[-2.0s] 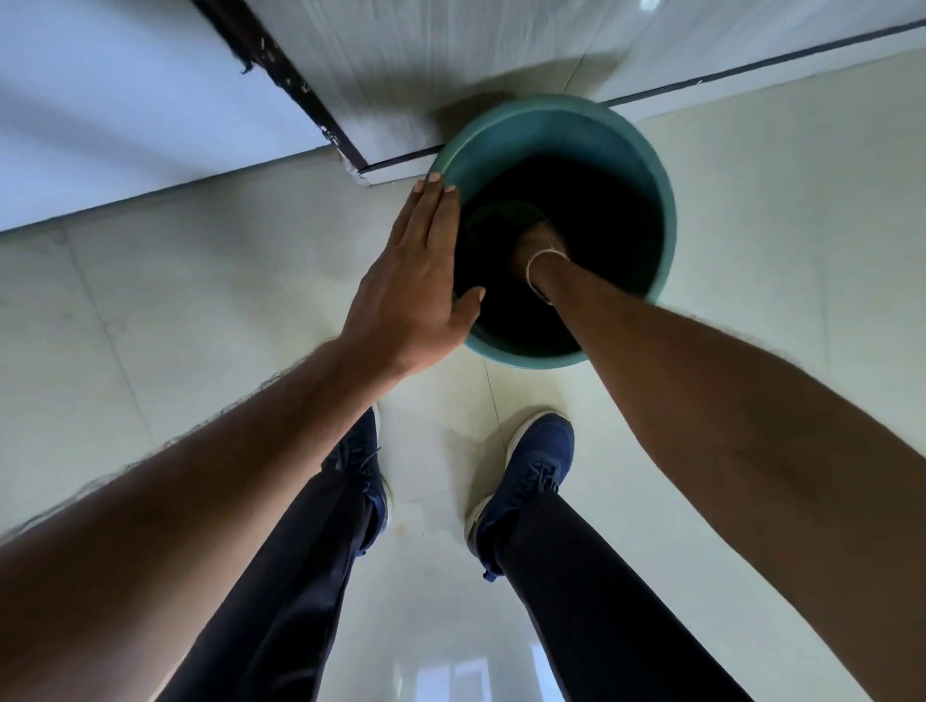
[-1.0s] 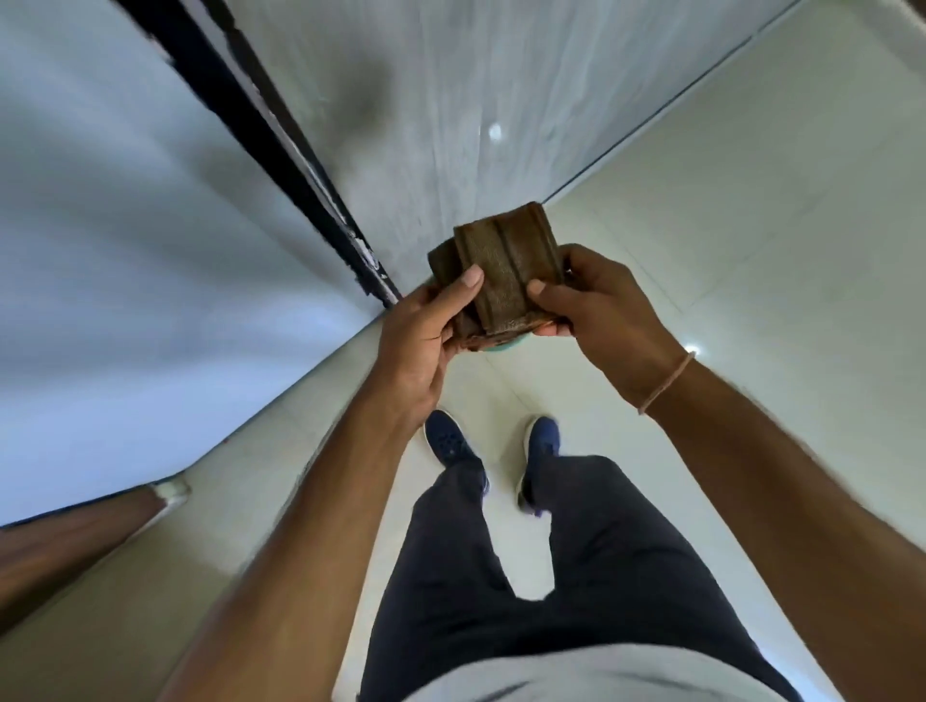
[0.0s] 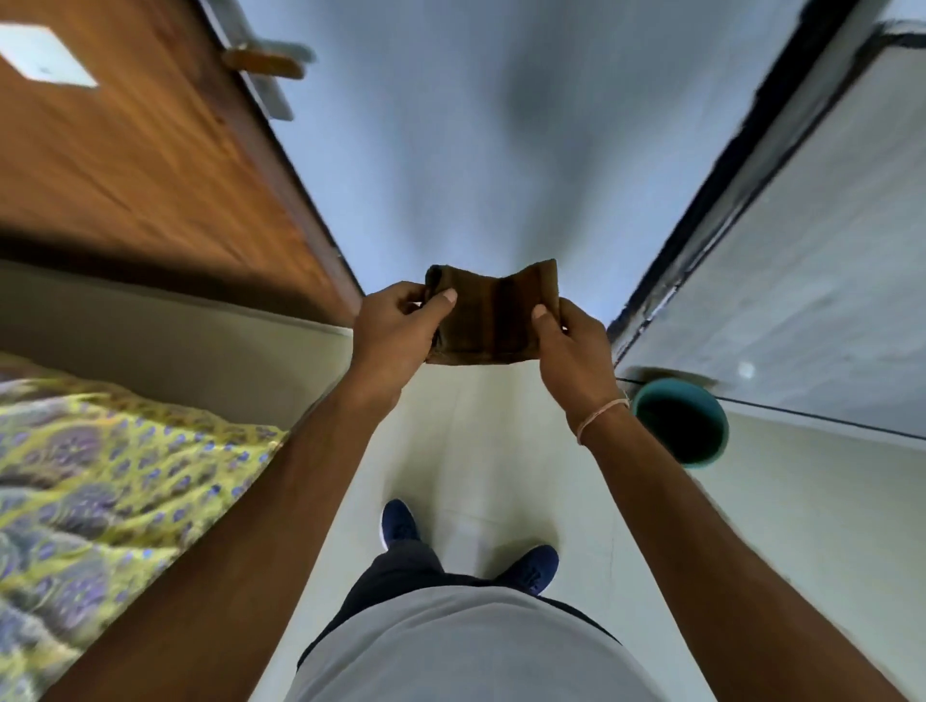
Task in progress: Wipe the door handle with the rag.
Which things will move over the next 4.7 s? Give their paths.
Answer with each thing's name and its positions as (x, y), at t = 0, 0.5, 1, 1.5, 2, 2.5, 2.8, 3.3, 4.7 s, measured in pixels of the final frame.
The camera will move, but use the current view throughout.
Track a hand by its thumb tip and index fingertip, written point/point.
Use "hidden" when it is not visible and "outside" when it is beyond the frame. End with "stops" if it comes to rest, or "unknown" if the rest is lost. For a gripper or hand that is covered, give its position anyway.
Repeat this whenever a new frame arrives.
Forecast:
folded brown rag: (492, 316) (313, 302) (283, 195) (256, 119) (251, 97) (188, 10) (217, 45) (235, 46) (250, 49)
left hand: (451, 290)/(448, 302) (280, 258)/(313, 285) (219, 158)/(267, 182) (235, 105)/(232, 106) (183, 48)/(189, 47) (160, 47)/outside (170, 62)/outside (182, 66)/outside (178, 63)/outside
right hand: (540, 302)/(525, 306) (333, 306)/(310, 312) (302, 200)/(287, 191) (247, 107)/(253, 103) (244, 97)/(255, 83) (203, 27)/outside (221, 65)/(207, 26) (222, 69)/(232, 49) (245, 83)/(235, 32)

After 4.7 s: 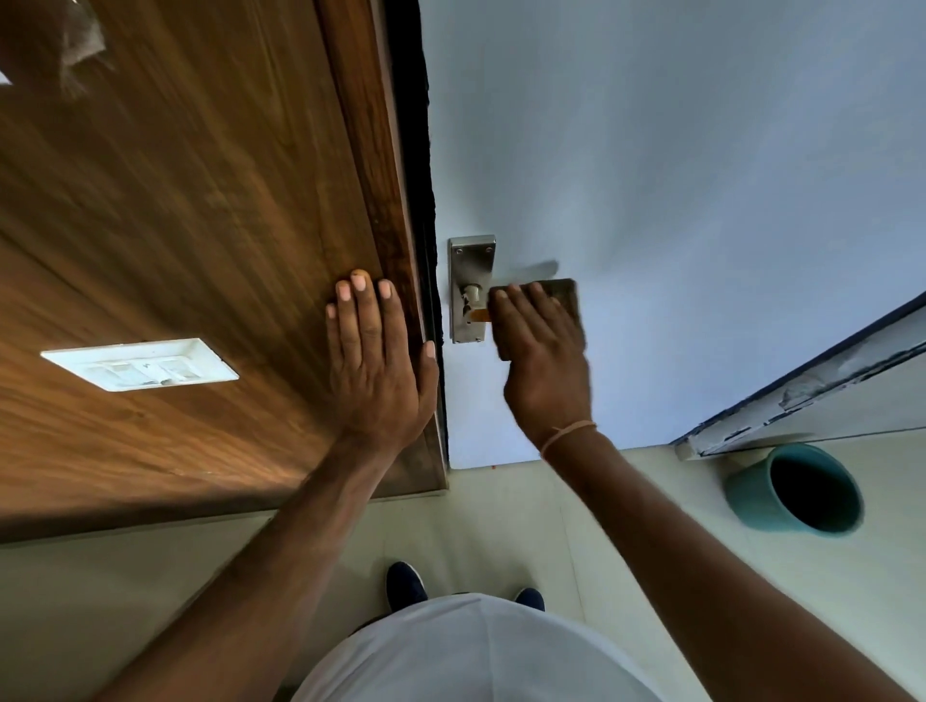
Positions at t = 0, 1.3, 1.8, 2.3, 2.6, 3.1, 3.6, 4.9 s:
folded brown rag: (535, 307) (582, 313) (562, 314) (489, 319) (481, 316) (481, 317) (525, 316) (516, 316)
right hand: (526, 345)/(507, 289) (582, 336)/(567, 295) (560, 341)/(544, 296) (474, 349)/(475, 323) (480, 319)/(477, 314) (481, 318)/(475, 311) (526, 316)/(522, 319) (502, 319)/(502, 293)

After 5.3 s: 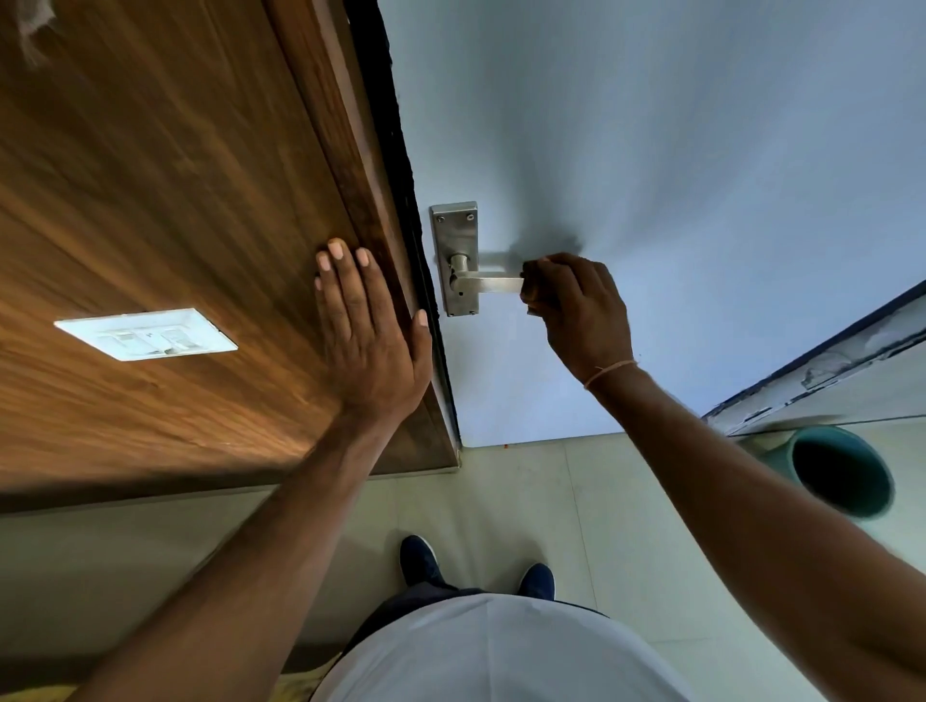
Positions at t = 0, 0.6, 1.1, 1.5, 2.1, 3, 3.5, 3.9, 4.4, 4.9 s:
folded brown rag: (540, 281) (501, 338) (480, 313) (482, 300) (503, 285) (519, 279) (524, 279) (520, 277) (535, 279) (491, 278)
right hand: (545, 298)/(541, 266) (543, 325)/(503, 313) (502, 306)/(464, 280) (482, 344)/(485, 291) (487, 320)/(491, 276) (509, 282)/(498, 261) (514, 281)/(508, 256) (515, 292)/(510, 265) (546, 291)/(541, 268) (510, 293)/(506, 265)

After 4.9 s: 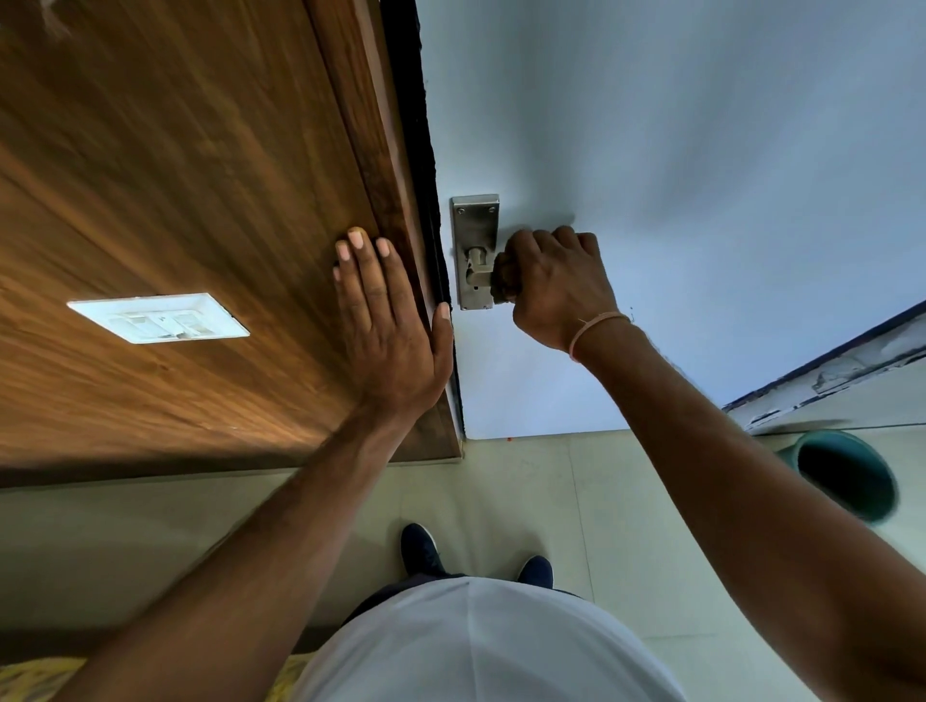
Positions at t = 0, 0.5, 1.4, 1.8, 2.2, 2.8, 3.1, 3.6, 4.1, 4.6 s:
folded brown rag: (509, 272) (502, 271) (501, 273) (463, 283) (473, 278) (469, 279) (481, 276) (465, 277) (572, 291) (497, 294)
right hand: (528, 289)/(525, 259) (515, 279)/(504, 266) (500, 285)/(484, 260) (478, 285)/(460, 270) (493, 289)/(474, 254) (469, 266)/(467, 279) (501, 286)/(492, 246) (467, 283)/(466, 291) (567, 290)/(557, 301) (505, 324)/(509, 288)

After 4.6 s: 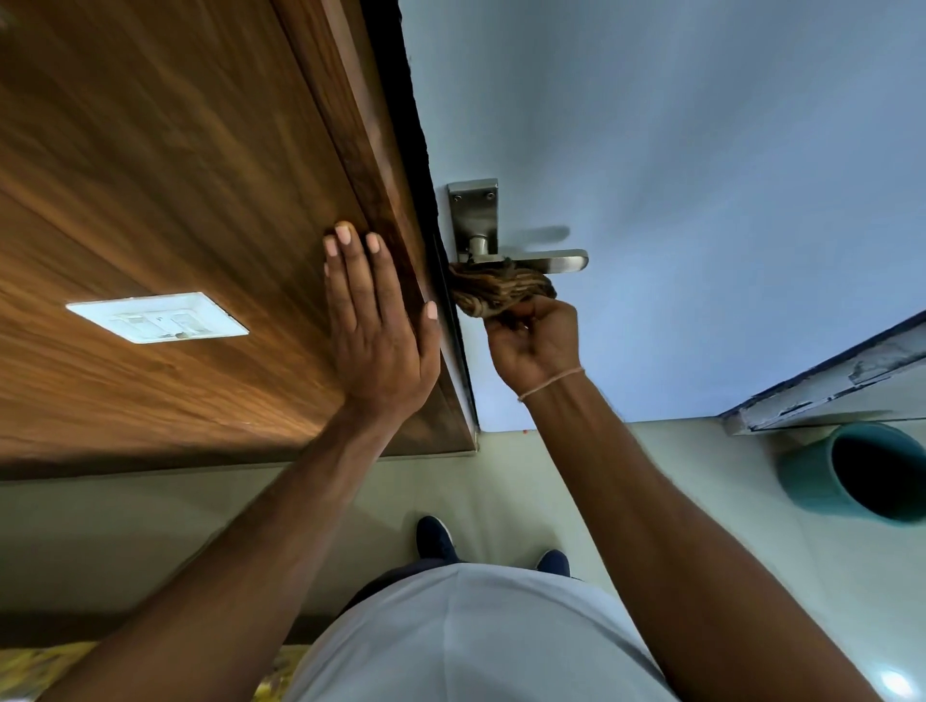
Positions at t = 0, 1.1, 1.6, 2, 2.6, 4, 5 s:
folded brown rag: (499, 287) (533, 280) (533, 276) (546, 274) (533, 271) (505, 246) (490, 267)
right hand: (508, 318)/(512, 280) (537, 299)/(534, 260) (537, 295)/(535, 251) (537, 288)/(544, 251) (527, 292)/(529, 249) (486, 265)/(506, 253) (508, 265)/(491, 239)

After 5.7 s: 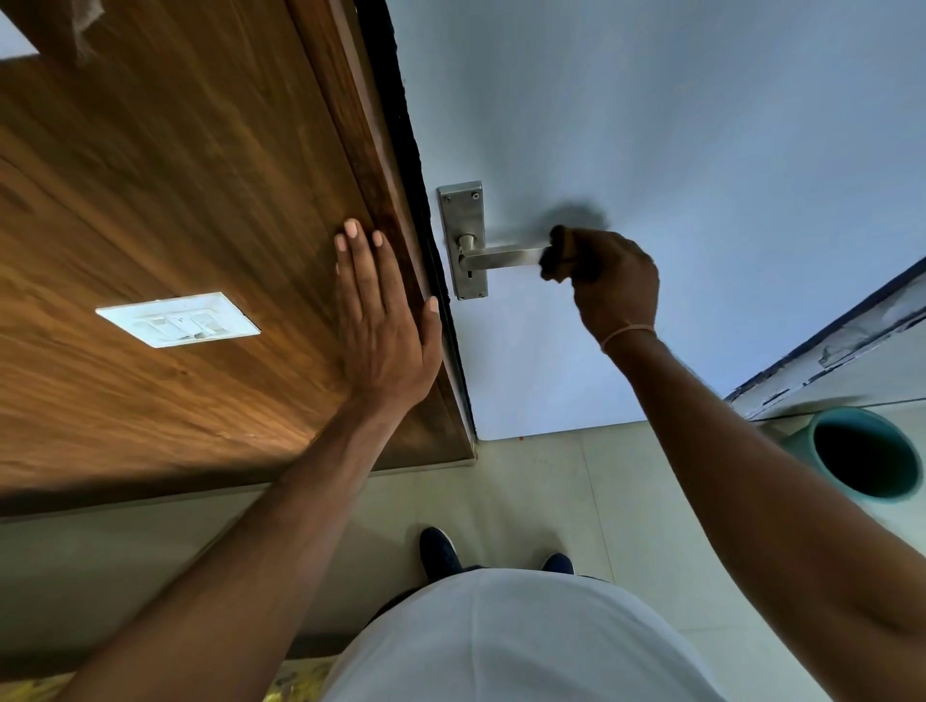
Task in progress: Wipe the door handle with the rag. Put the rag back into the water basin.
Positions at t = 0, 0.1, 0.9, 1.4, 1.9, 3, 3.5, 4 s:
folded brown rag: (567, 255) (591, 260) (699, 322) (907, 397) outside outside outside (825, 452)
left hand: (423, 291)/(367, 239) (430, 292)/(370, 241) (656, 284)/(650, 313) (891, 359)/(883, 371) outside outside (908, 429)/(905, 424) (838, 462)/(830, 434)
right hand: (582, 270)/(563, 244) (587, 272)/(585, 254) (726, 313)/(683, 292) outside/(912, 400) outside outside outside (837, 454)/(844, 454)

